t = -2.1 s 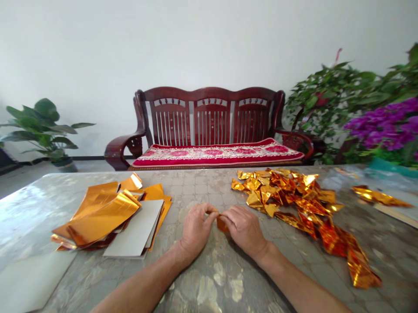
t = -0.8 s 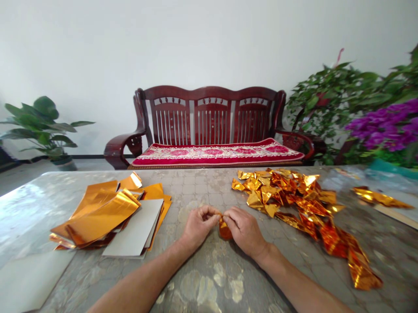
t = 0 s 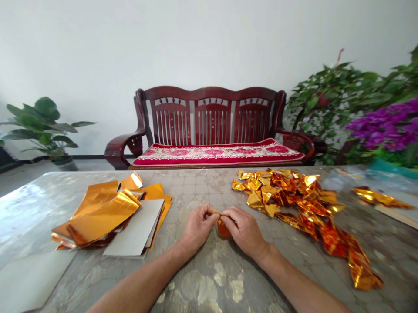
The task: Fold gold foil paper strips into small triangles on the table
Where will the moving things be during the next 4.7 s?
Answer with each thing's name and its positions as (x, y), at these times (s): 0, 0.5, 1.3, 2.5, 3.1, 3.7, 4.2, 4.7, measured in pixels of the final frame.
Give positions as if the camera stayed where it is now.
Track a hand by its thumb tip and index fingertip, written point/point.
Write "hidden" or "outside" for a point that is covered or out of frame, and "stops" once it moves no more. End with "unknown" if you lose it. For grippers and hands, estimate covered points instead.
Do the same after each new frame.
small folded gold foil paper: (223, 227) (221, 216) (226, 209) (225, 213) (221, 212) (222, 214) (221, 216) (219, 217)
left hand: (218, 215)/(216, 219) (213, 210)/(212, 213) stops
right hand: (223, 216)/(222, 220) (227, 214)/(228, 206) (229, 212)/(228, 203) (227, 216)/(226, 203) (226, 213)/(224, 212) (228, 212)/(225, 205) (227, 215)/(223, 211) (225, 216)/(221, 215)

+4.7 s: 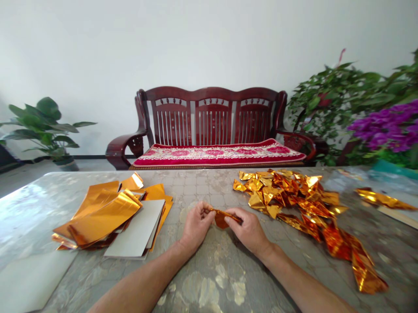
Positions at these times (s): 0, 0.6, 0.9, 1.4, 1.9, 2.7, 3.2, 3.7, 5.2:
small folded gold foil paper: (221, 218) (221, 216) (220, 216) (218, 215) (218, 215) (220, 213) (220, 209) (220, 210) (219, 214)
right hand: (227, 217)/(222, 216) (230, 216)/(223, 206) (229, 216)/(223, 207) (228, 218)/(223, 207) (228, 220)/(222, 209) (230, 216)/(222, 209) (232, 213)/(224, 206) (231, 214)/(223, 209) (226, 218)/(227, 221)

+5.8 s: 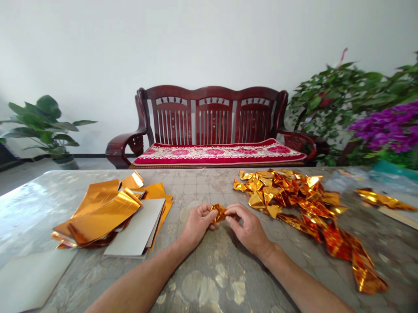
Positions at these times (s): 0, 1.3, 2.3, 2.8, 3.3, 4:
left hand: (222, 210)/(218, 214) (226, 217)/(219, 218) (223, 216)/(216, 214) (224, 217)/(219, 215) (223, 216)/(217, 214) (218, 207)/(215, 205)
right hand: (228, 217)/(225, 216) (228, 219)/(228, 223) (229, 215)/(225, 207) (230, 216)/(224, 212) (229, 216)/(224, 213) (230, 213)/(226, 210)

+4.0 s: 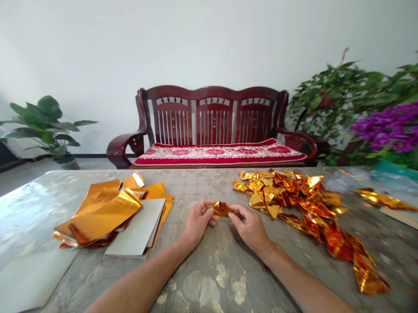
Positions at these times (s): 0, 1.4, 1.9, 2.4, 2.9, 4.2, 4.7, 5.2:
small folded gold foil paper: (221, 210) (221, 207) (219, 212) (223, 223) (227, 219) (223, 219) (223, 231) (224, 232)
left hand: (219, 207)/(215, 205) (218, 205)/(213, 205) (224, 211)/(219, 210) (225, 222)/(225, 225) (226, 220)/(223, 225) (220, 214)/(223, 217) (228, 216)/(226, 221) (229, 216)/(226, 224)
right hand: (231, 213)/(226, 210) (232, 216)/(226, 204) (227, 216)/(224, 207) (226, 217)/(224, 216) (230, 209)/(231, 214) (223, 218)/(224, 220) (232, 207)/(229, 212) (228, 212)/(224, 215)

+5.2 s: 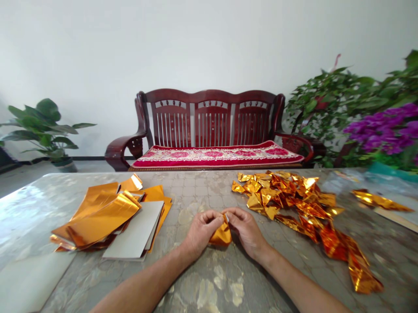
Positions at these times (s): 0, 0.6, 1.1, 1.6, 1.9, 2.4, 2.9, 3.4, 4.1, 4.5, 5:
small folded gold foil paper: (221, 233) (221, 234) (221, 233) (225, 220) (228, 219) (229, 220) (229, 221) (223, 215) (220, 217) (220, 218) (220, 215)
left hand: (227, 218)/(223, 225) (221, 219)/(221, 226) (222, 221)/(222, 226) (214, 208)/(220, 207) (217, 217)/(225, 215) (219, 225)/(225, 221) (221, 227)/(225, 224) (213, 217)/(212, 212) (211, 215)/(208, 214) (211, 214)/(210, 213) (212, 213)/(211, 210)
right hand: (226, 213)/(222, 216) (226, 215)/(223, 219) (225, 214)/(224, 221) (233, 205)/(233, 213) (234, 204)/(234, 212) (233, 206)/(234, 213) (233, 206)/(234, 213) (232, 207)/(234, 211) (229, 212)/(230, 217) (229, 212)/(230, 220) (230, 210)/(231, 216)

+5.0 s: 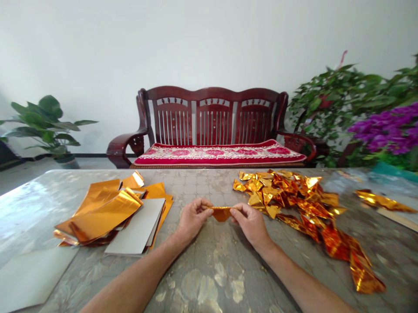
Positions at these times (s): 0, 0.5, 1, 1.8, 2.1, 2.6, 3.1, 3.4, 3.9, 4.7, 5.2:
small folded gold foil paper: (221, 213) (220, 216) (220, 217) (219, 219) stops
left hand: (214, 211)/(212, 209) (211, 213)/(216, 212) (209, 210)/(216, 210) (208, 213)/(215, 213) (208, 214)/(214, 215) (209, 213)/(215, 215) (211, 213)/(217, 216) stops
right hand: (231, 208)/(232, 214) (230, 212)/(229, 209) (230, 214)/(226, 213) (230, 217)/(224, 216) (229, 218)/(223, 217) (229, 218)/(223, 216) (230, 217)/(224, 215) (231, 217)/(224, 215) (231, 218)/(224, 216) (230, 219)/(223, 220) (230, 220)/(221, 217)

